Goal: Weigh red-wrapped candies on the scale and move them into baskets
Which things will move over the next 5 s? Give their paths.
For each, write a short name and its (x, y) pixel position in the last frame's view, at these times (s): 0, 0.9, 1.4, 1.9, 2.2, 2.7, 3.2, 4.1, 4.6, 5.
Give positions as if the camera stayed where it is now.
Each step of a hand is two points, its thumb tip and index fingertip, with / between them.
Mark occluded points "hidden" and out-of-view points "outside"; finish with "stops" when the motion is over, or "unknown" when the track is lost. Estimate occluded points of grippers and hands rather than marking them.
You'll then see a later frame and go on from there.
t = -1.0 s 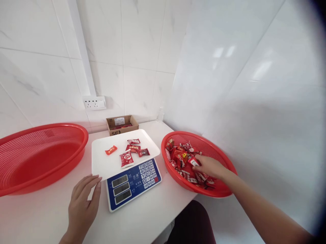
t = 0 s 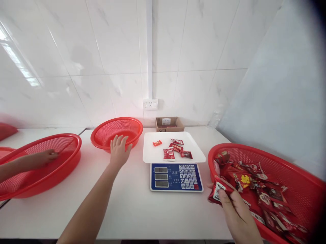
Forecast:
small orange-red candy: (157, 143) (154, 135) (153, 131) (126, 133) stops
red KitKat packet: (169, 154) (169, 153) hidden hidden hidden hidden hidden (110, 144) stops
bunch of red and dark candies: (179, 148) (179, 148) (179, 148) (179, 148) (185, 147) (171, 137) (152, 141) (121, 149) stops
red candy packet with white label: (221, 191) hidden hidden (197, 207) (198, 208) (197, 207) (198, 206) hidden hidden hidden
large plain red packet: hidden hidden hidden hidden hidden hidden hidden hidden (233, 172) (231, 143)
left hand: (130, 144)/(127, 137) (174, 159)/(170, 143) (154, 136)/(153, 129) (175, 150)/(171, 136) (193, 154)/(189, 145) (174, 138)/(174, 133) (145, 141)/(142, 133) (161, 174)/(165, 169) stops

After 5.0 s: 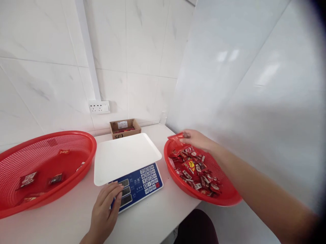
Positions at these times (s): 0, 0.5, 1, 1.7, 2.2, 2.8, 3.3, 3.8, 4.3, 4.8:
large plain red packet: (176, 138) (127, 153) (127, 153) (127, 153) (127, 153) (127, 153) (127, 153) (127, 153) (123, 156) (124, 155)
red white-dotted candy packet: hidden hidden hidden hidden hidden (167, 141) (140, 142) (134, 147) (129, 149) (131, 149)
small red patterned candy: hidden hidden hidden hidden hidden (159, 145) (132, 164) (132, 164) (129, 166) (134, 163)
right hand: (181, 139)/(177, 136) (188, 172)/(184, 172) (181, 165)/(174, 155) (185, 173)/(178, 168) (177, 167)/(176, 164) (163, 145)/(162, 144) (139, 144)/(139, 142) (143, 147)/(140, 144) (127, 162)/(125, 152) (150, 156)/(145, 155)

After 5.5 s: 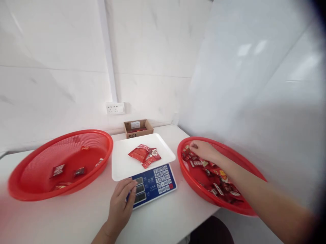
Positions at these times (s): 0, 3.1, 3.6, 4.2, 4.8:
small dark red candy: hidden (214, 163) (187, 143) (179, 174) (179, 214)
left hand: (134, 190)/(138, 184) (136, 190)/(139, 184) (135, 190)/(139, 186) (131, 193)/(134, 184) (120, 191)/(117, 176)
right hand: (191, 150)/(189, 151) (210, 163)/(209, 161) (184, 145)/(181, 145) (165, 169)/(161, 163) (171, 212)/(170, 215)

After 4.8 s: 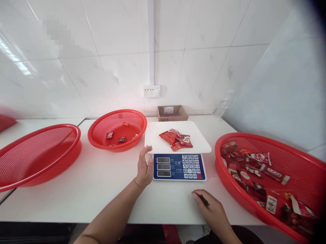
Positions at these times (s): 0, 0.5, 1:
left hand: (150, 159)/(148, 147) (188, 154)/(188, 142) (189, 143)/(186, 131)

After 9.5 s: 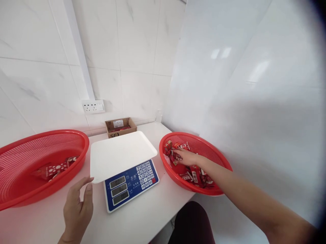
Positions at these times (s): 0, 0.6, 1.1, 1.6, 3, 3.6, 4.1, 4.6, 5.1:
small red and white candy bar: hidden hidden (179, 147) (131, 153) (115, 161) (115, 161) (115, 161) (112, 168) (112, 168)
dark red candy packet: hidden hidden hidden (140, 147) (137, 152) (135, 153) (138, 153) (142, 152) (136, 153)
red snack packet with yellow print: hidden hidden hidden hidden (166, 133) (116, 150) (115, 149) (115, 150) (125, 153)
right hand: (177, 163)/(173, 150) (181, 160)/(178, 156) (181, 148)/(180, 148) (138, 141)/(138, 141) (166, 135)/(166, 135) (138, 155)/(133, 151) (120, 167)/(116, 156) (114, 168)/(111, 156) (140, 152)/(138, 153)

